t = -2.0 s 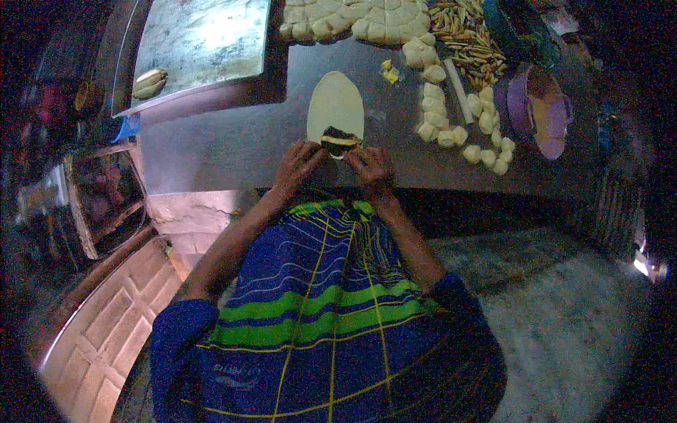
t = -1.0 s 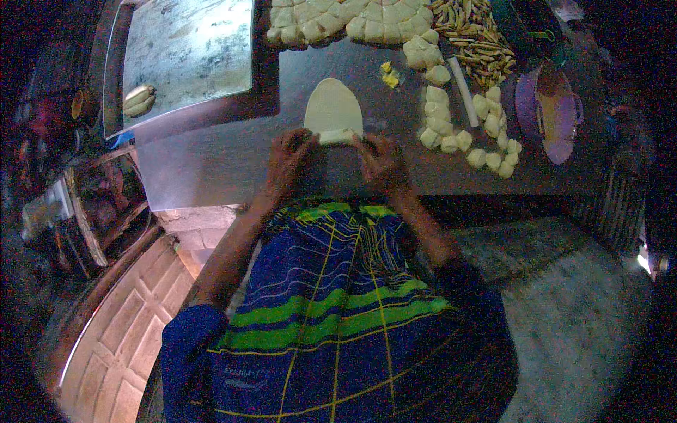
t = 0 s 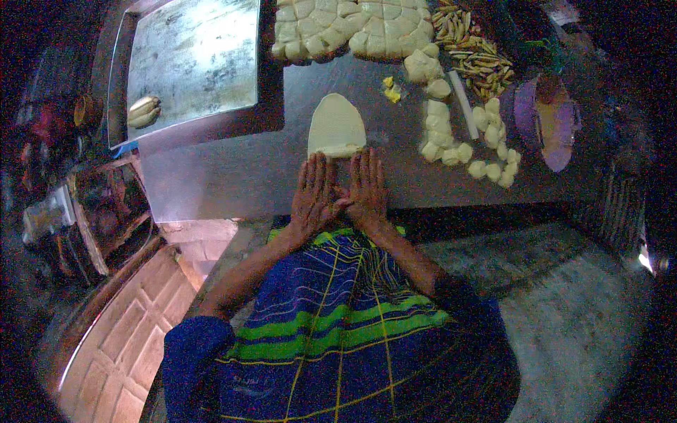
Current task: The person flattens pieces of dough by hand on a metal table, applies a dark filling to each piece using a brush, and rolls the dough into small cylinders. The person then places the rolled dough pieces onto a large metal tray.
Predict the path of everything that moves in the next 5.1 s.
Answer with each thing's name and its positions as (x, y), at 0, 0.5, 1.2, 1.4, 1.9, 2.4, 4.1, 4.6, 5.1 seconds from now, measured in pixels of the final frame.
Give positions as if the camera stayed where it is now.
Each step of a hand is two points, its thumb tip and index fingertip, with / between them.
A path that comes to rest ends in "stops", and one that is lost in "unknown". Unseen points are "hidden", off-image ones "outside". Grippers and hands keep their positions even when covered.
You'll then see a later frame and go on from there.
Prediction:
filled dough piece: (336, 127) (335, 118) (330, 109) (328, 104) (329, 102) (222, 185) stops
filled dough piece: (477, 169) (477, 169) (477, 169) (477, 169) hidden hidden (373, 167) (360, 163) (351, 164)
left hand: (351, 200)/(327, 158) (349, 172)/(320, 132) (345, 150)/(323, 110) (331, 121)/(314, 85) (308, 111)/(307, 102) (214, 197)/(209, 187) (357, 180)/(353, 159) (353, 172)/(348, 148) (349, 188)/(342, 157)
right hand: (336, 187)/(357, 153) (336, 163)/(357, 129) (335, 135)/(342, 100) (337, 117)/(333, 81) (355, 101)/(352, 87) (247, 166)/(240, 159) (378, 170)/(380, 148) (369, 170)/(366, 151) (362, 182)/(364, 155)

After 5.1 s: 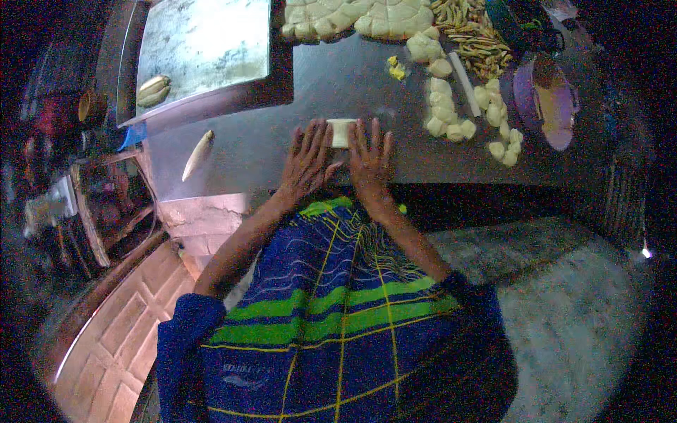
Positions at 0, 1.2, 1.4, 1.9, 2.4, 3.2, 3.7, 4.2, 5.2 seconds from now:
white rolling pin: (464, 84) (464, 84) (464, 84) (466, 75) (466, 63) (386, 121) (337, 122) (340, 132) (348, 134)
left hand: (340, 163)/(330, 127) (338, 165)/(325, 126) (354, 175)/(347, 136) (371, 177)/(367, 137) (364, 184)/(358, 141) unknown
right hand: (355, 156)/(355, 125) (345, 158)/(357, 123) (350, 160)/(357, 129) (460, 81)/(462, 70) (464, 80)/(466, 72) (398, 130)/(398, 116) (354, 126)/(345, 110) (361, 138)/(362, 113) (362, 134)/(377, 106)

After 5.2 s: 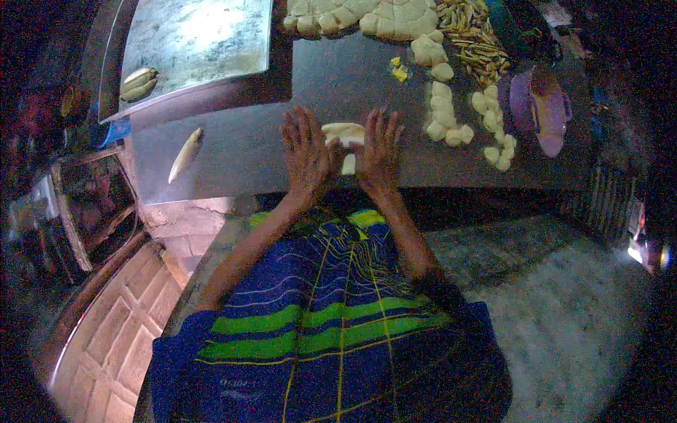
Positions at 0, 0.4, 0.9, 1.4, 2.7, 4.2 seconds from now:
filled dough piece: (345, 143) (347, 129) stops
white rolling pin: (344, 142) (338, 111) (338, 101) (341, 118) (348, 150) (317, 47)
left hand: (336, 141)/(309, 113) (331, 77)/(308, 46) (321, 86)/(304, 63) (339, 96)/(323, 64) (339, 132)/(314, 103) (295, 94)/(289, 73)
right hand: (356, 140)/(372, 112) (344, 80)/(365, 53) (363, 95)/(359, 80) (347, 111)/(371, 83) (375, 158)/(363, 142) (463, 46)/(471, 31)

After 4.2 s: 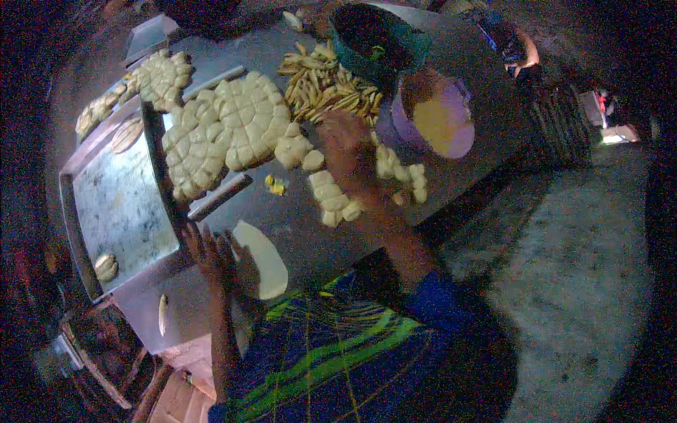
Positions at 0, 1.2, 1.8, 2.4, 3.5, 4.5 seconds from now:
green-handled brush: (378, 53) hidden (416, 75) (431, 66) (418, 35) (294, 288)
left hand: (224, 237)/(211, 224) (212, 285)/(199, 279) (208, 283)/(199, 278) (207, 282)/(199, 276) (209, 281)/(196, 276) (212, 269)/(203, 262)
right hand: (326, 133)/(327, 113) (411, 74)/(411, 71) (409, 98)/(409, 91) (422, 82)/(428, 71) (393, 53)/(394, 48) (331, 265)/(323, 254)

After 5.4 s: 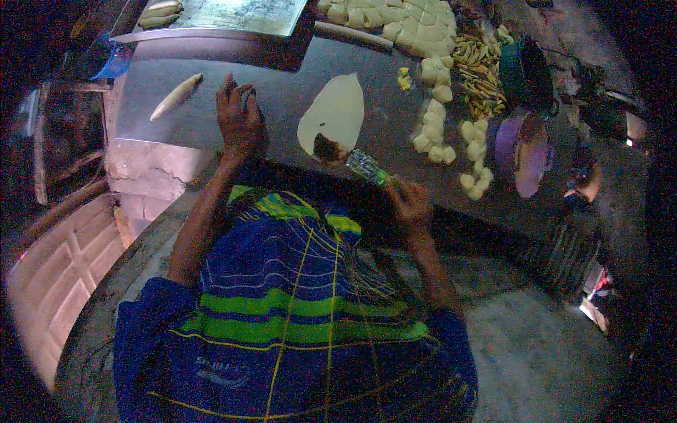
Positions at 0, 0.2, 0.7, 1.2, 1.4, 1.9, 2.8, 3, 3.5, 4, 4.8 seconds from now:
filled dough piece: (333, 116) (333, 116) (333, 116) (333, 116) (333, 116) (333, 116) (333, 116) (374, 99) (378, 95) stops
green-handled brush: (378, 174) (419, 152) (541, 105) (547, 108) (559, 99) stops
banana strip: hidden hidden hidden hidden hidden (461, 96) (347, 134) (349, 133) hidden hidden hidden
left hand: (252, 97)/(249, 85) (249, 98)/(247, 88) (234, 104)/(232, 95) (229, 109)/(227, 98) (227, 111)/(224, 101) (232, 107)/(230, 97) (311, 147)/(320, 136) (317, 146)/(331, 136) (328, 126)/(329, 116) (318, 135)/(337, 117) (351, 158)/(336, 112)
right hand: (400, 194)/(390, 179) (439, 184)/(438, 167) (487, 138)/(490, 126) (533, 96)/(535, 97) (494, 87)/(494, 83) (456, 94)/(455, 91) (362, 150)/(361, 139) (360, 158)/(358, 148) (368, 137)/(367, 132) (367, 161)/(365, 137) (340, 145)/(374, 124)

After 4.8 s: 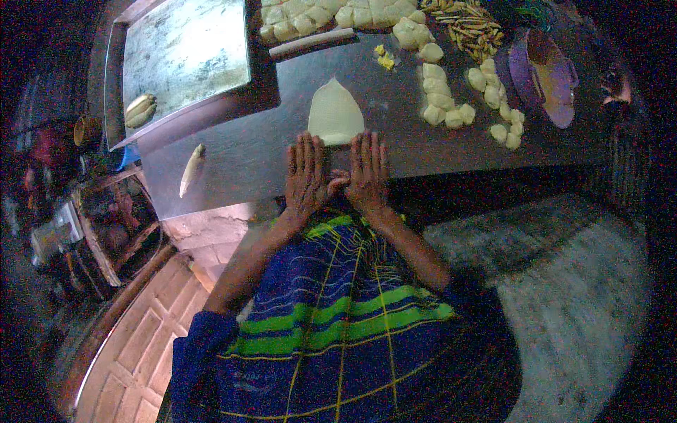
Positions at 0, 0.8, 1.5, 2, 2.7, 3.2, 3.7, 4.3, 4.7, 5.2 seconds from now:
filled dough piece: (336, 114) (332, 92) (331, 82) (199, 168) (182, 180) (190, 177) (191, 170) stops
small dough ball: (429, 53) (429, 53) (429, 53) (429, 53) (429, 53) (429, 53) (429, 55) (453, 53) (508, 38) (322, 126)
left hand: (348, 181)/(317, 143) (343, 113)/(311, 75) (315, 101)/(313, 85) (220, 172)/(214, 160) (203, 187)/(197, 179) (197, 199)/(191, 191) (178, 183)/(172, 183) (295, 161)/(291, 159) (295, 145)/(291, 146) (313, 139)/(303, 127)
right hand: (334, 172)/(358, 136) (329, 109)/(346, 70) (350, 87)/(347, 72) (246, 140)/(237, 137) (218, 147)/(211, 145) (214, 151)/(211, 147) (421, 58)/(437, 54) (457, 51)/(464, 46) (525, 38)/(524, 33) (347, 125)/(349, 109)

